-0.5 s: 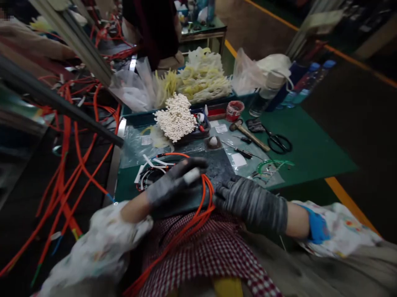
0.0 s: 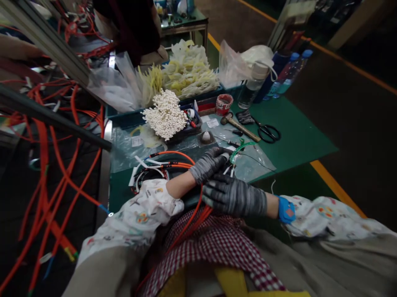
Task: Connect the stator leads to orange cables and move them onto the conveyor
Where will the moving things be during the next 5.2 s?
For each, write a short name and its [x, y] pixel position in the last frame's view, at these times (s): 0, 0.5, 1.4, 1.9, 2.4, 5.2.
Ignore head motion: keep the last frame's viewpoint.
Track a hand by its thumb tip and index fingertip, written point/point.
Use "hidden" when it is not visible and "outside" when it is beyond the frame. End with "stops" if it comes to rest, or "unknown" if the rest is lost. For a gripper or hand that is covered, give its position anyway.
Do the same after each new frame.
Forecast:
ring stator with white leads and orange cables: [155, 176] [155, 177] [166, 178] [170, 182] [173, 181] [193, 185]
small green circuit board with thin wires: [239, 149] [226, 148] [207, 147] [246, 124] [204, 147] [183, 199]
left hand: [231, 157]/[231, 157] [195, 155]/[192, 149] [186, 181]/[185, 162] [166, 146]/[166, 141] [146, 184]/[155, 175] [175, 197]/[154, 179]
right hand: [210, 202]/[200, 202] [229, 206]/[224, 203] [206, 147]/[206, 147] [236, 125]/[221, 120] [190, 156]/[185, 152] [186, 195]/[181, 185]

